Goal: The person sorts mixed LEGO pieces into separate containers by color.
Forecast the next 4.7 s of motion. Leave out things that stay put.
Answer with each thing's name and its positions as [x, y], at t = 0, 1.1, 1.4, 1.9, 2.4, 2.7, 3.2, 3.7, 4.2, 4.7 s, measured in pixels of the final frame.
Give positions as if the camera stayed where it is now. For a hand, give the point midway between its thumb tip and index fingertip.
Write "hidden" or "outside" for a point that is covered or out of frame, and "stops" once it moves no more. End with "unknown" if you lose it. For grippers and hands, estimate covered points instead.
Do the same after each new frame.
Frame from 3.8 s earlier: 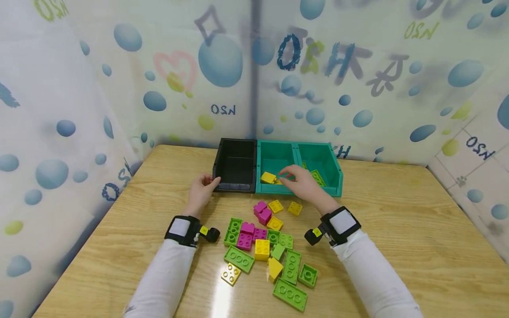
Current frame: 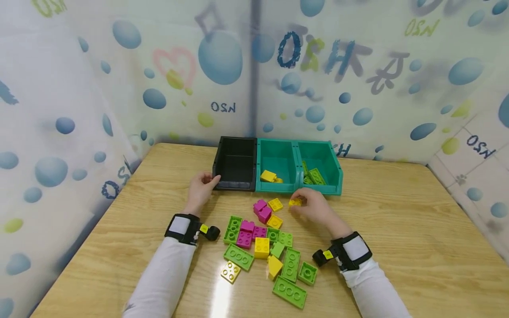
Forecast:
small yellow square LEGO plate: [295, 202] [284, 177] [281, 177] [278, 178] [280, 178] stops
right hand: [286, 204] [278, 177] [277, 176] [276, 177] [278, 179] [274, 176] [273, 185] [277, 207] [276, 219] [274, 228]

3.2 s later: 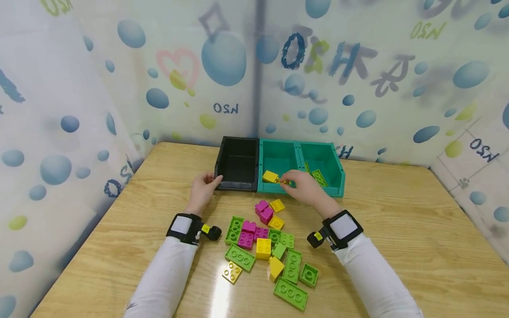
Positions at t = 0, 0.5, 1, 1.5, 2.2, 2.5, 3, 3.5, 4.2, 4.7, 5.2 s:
small lime green square LEGO plate: [288, 239] [288, 239] [288, 239] [288, 239] [286, 237] [285, 238] [287, 239] [287, 239] [289, 230] [295, 218] [311, 180]
right hand: [276, 186] [280, 208] [278, 220] [277, 229] [276, 233] [278, 234] [278, 240] [279, 244] [280, 232] [287, 220] [305, 180]

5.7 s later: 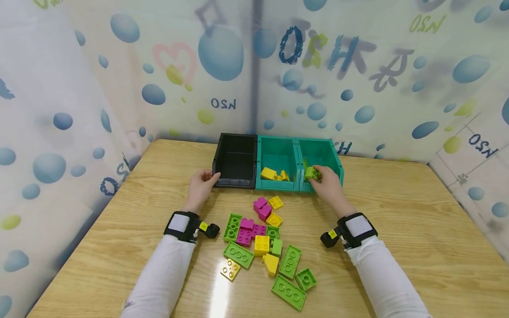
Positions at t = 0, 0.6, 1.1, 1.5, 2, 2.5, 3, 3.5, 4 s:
right hand: [308, 172] [306, 172] [306, 172] [306, 173] [306, 174] [305, 184] [296, 196] [288, 226] [281, 255]

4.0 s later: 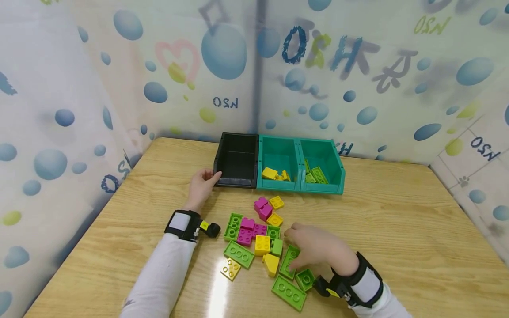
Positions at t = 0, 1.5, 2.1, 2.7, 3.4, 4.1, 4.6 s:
long lime green LEGO plate: [290, 262] [290, 260] [298, 211] [316, 174] [316, 167] [317, 176] hidden
right hand: [281, 255] [285, 256] [299, 208] [317, 174] [317, 169] [306, 173] [305, 174]

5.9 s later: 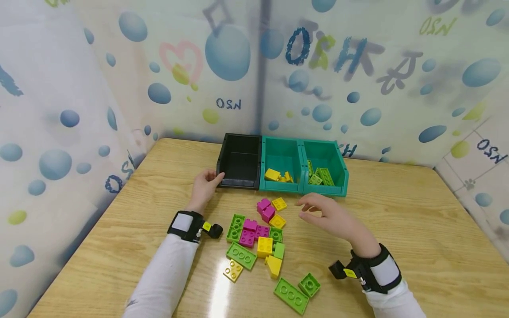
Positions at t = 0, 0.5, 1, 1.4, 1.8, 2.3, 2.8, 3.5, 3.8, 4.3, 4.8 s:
lime green square LEGO brick: [309, 285] [309, 285] [309, 285] [305, 282] [302, 264] [300, 235] [319, 182] [321, 173] [319, 171] [315, 169] [315, 170]
right hand: [293, 210] [287, 255] [295, 287] [298, 287] [291, 269] [291, 237] [315, 183] [316, 172] [317, 173] [316, 170] [316, 168]

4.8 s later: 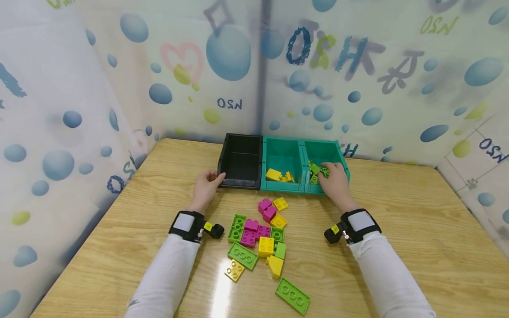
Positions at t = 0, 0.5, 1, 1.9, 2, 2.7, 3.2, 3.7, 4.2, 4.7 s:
long lime green LEGO plate: [293, 296] [293, 296] [293, 296] [293, 296] [293, 296] [293, 294] [294, 295] [300, 279] [304, 249] [313, 196]
right hand: [317, 168] [315, 172] [307, 188] [293, 272] [291, 281] [292, 297] [297, 301] [302, 284] [303, 252] [314, 200]

